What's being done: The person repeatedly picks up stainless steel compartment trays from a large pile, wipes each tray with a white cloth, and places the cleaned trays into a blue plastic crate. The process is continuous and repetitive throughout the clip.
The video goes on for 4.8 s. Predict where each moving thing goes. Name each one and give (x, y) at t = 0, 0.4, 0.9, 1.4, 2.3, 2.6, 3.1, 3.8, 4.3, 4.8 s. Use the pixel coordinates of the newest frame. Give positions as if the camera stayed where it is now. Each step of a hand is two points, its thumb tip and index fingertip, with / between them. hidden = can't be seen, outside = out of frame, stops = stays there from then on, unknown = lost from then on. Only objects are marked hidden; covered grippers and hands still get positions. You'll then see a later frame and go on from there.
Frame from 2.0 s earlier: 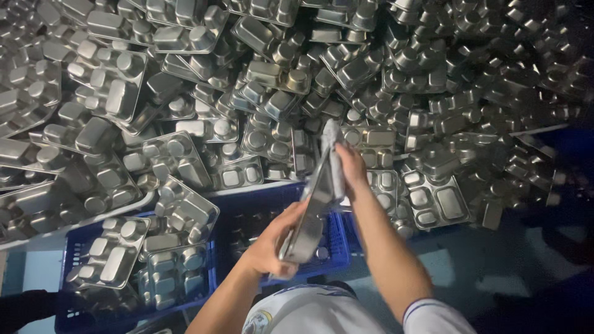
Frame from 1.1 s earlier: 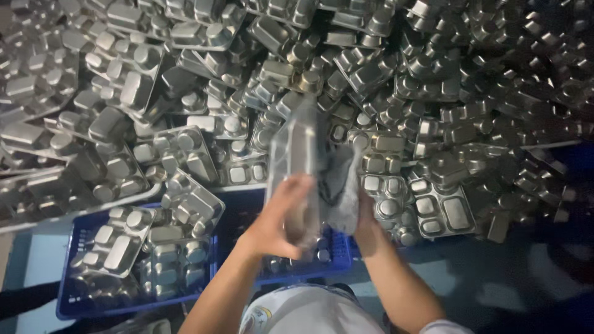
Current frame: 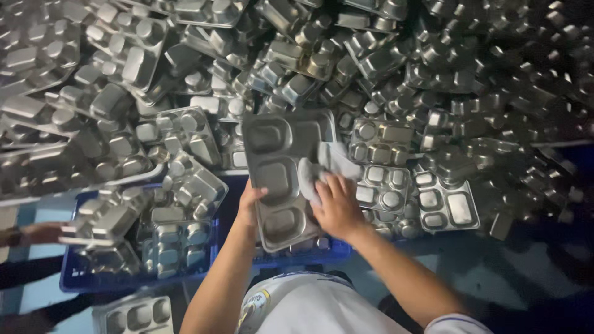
white cloth: (327, 170) (322, 183) (239, 299) (220, 321) (260, 262) (290, 237) (313, 234) (324, 252) (299, 203) (305, 178)
steel compartment tray: (291, 179) (263, 208) (206, 302) (191, 329) outside stops
steel compartment tray: hidden hidden hidden hidden hidden hidden (271, 222) (314, 231) (288, 236) (295, 229)
left hand: (263, 192)/(272, 167) (229, 233)/(236, 196) outside outside (245, 255)/(247, 252) (298, 251)/(296, 246) (288, 223)/(281, 218) (291, 238)/(294, 236) (283, 222)/(288, 214) (285, 219)/(305, 200)
right hand: (313, 205)/(317, 186) (311, 183)/(318, 162) (209, 284)/(208, 278) (184, 318)/(195, 299) (276, 241)/(273, 244) (303, 244)/(295, 251) (317, 240)/(312, 233) (336, 245)/(329, 239) (296, 244)/(297, 235) (289, 223)/(303, 191)

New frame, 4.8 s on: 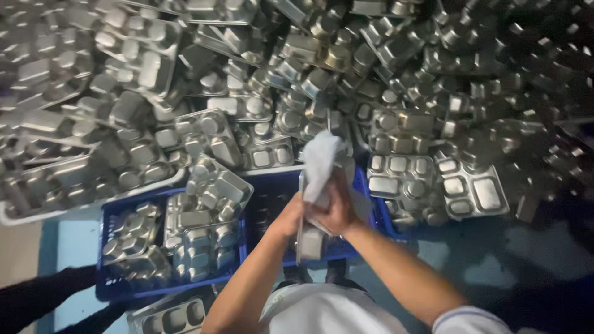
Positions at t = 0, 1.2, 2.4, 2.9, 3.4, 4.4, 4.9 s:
white cloth: (320, 165) (349, 155) (377, 183) (352, 144) (384, 166) (337, 188) (406, 174)
steel compartment tray: (313, 213) (313, 184) (327, 205) (325, 204) (327, 181) (315, 209) (299, 179)
left hand: (303, 204)/(320, 186) (282, 187)/(307, 177) (276, 205)/(304, 184) (336, 267)/(354, 210) (292, 194)/(294, 180) (297, 222)/(293, 206) (259, 210)/(280, 199)
right hand: (308, 207)/(319, 177) (346, 220)/(340, 187) (392, 146)/(390, 132) (362, 148)/(358, 140) (367, 167)/(370, 168) (325, 189)/(330, 182) (448, 146)/(432, 134)

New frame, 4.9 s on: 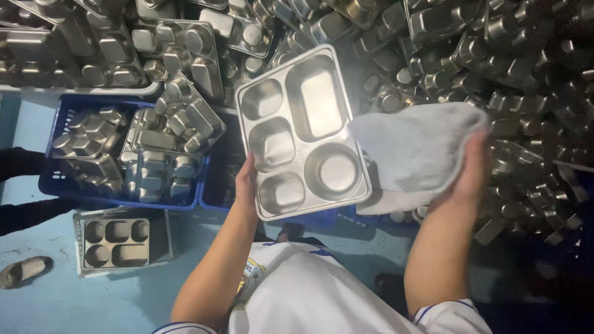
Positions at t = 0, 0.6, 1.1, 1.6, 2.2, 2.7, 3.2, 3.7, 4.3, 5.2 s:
white cloth: (418, 156) (372, 111) (230, 221) (191, 236) (230, 204) (277, 202) (277, 195) (278, 188) (277, 196) (299, 184)
steel compartment tray: (302, 132) (284, 160) (176, 210) (125, 254) hidden hidden hidden hidden hidden hidden
left hand: (252, 153)/(276, 148) (251, 184)/(260, 153) (165, 245)/(145, 254) (175, 276)/(172, 285) (221, 212)/(222, 201) (266, 211)/(267, 209) (277, 206)/(276, 202) (254, 190)/(253, 189) (283, 209)/(288, 196) (253, 202)/(255, 202)
right hand: (478, 138)/(461, 121) (348, 127)/(367, 94) (215, 196)/(211, 187) (177, 231)/(183, 217) (238, 194)/(238, 193) (283, 210)/(286, 188) (274, 212)/(287, 193) (311, 197)/(309, 191) (288, 203)/(283, 203) (299, 190)/(294, 185)

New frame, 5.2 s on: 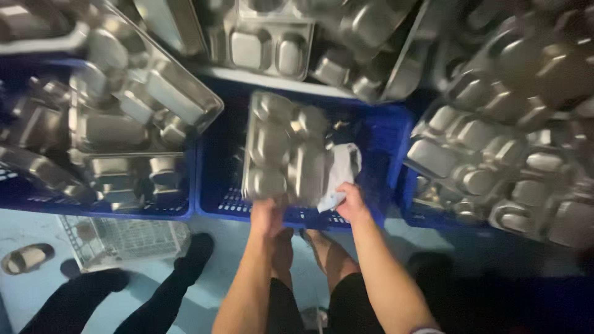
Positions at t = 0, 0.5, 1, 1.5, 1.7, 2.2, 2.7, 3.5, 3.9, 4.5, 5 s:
white cloth: (340, 173) (342, 199) (472, 333) outside outside outside outside (504, 244) outside outside outside
steel compartment tray: (285, 148) (320, 270) (341, 307) outside outside outside outside outside outside outside outside
left hand: (275, 201)/(277, 200) (249, 321)/(274, 239) (287, 280)/(351, 251) outside outside outside outside outside outside outside outside
right hand: (340, 185)/(331, 173) (369, 199)/(353, 178) outside outside/(463, 333) outside outside outside (549, 227)/(507, 197) outside outside/(415, 326) outside/(534, 313)

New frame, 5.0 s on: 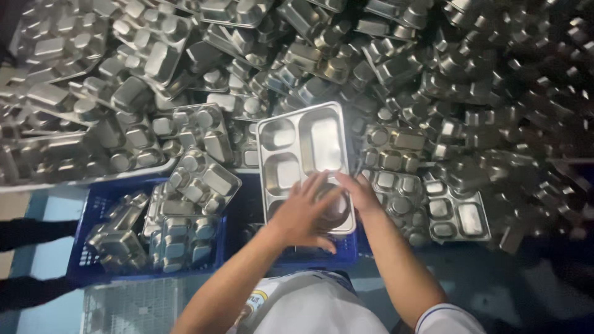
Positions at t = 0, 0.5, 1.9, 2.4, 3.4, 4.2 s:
white cloth: (343, 207) (351, 196) (300, 202) (321, 164) (349, 162) (311, 161)
steel compartment tray: (305, 171) (291, 192) (282, 162) (274, 159) (257, 173) (264, 215)
left hand: (328, 239)/(329, 180) (252, 195)/(269, 189) (264, 173)/(260, 148) (249, 177)/(250, 154) (215, 193)/(238, 176) (241, 232)/(247, 197)
right hand: (342, 175)/(333, 170) (326, 184)/(342, 171) (281, 245)/(278, 219) (299, 195)/(314, 163) (357, 156)/(356, 145) (304, 173)/(300, 142)

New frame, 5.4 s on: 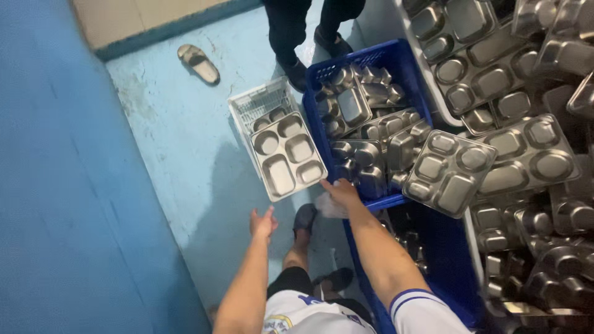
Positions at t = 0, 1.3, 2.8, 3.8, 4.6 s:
white cloth: (331, 205) (393, 318) (350, 263) outside outside
steel compartment tray: hidden (398, 255) (363, 217) (493, 321) outside
left hand: (274, 209)/(260, 205) (404, 298)/(404, 287) (371, 223)/(378, 214) outside outside
right hand: (322, 185)/(335, 188) (400, 318)/(399, 314) (347, 270)/(347, 267) outside/(461, 331) outside

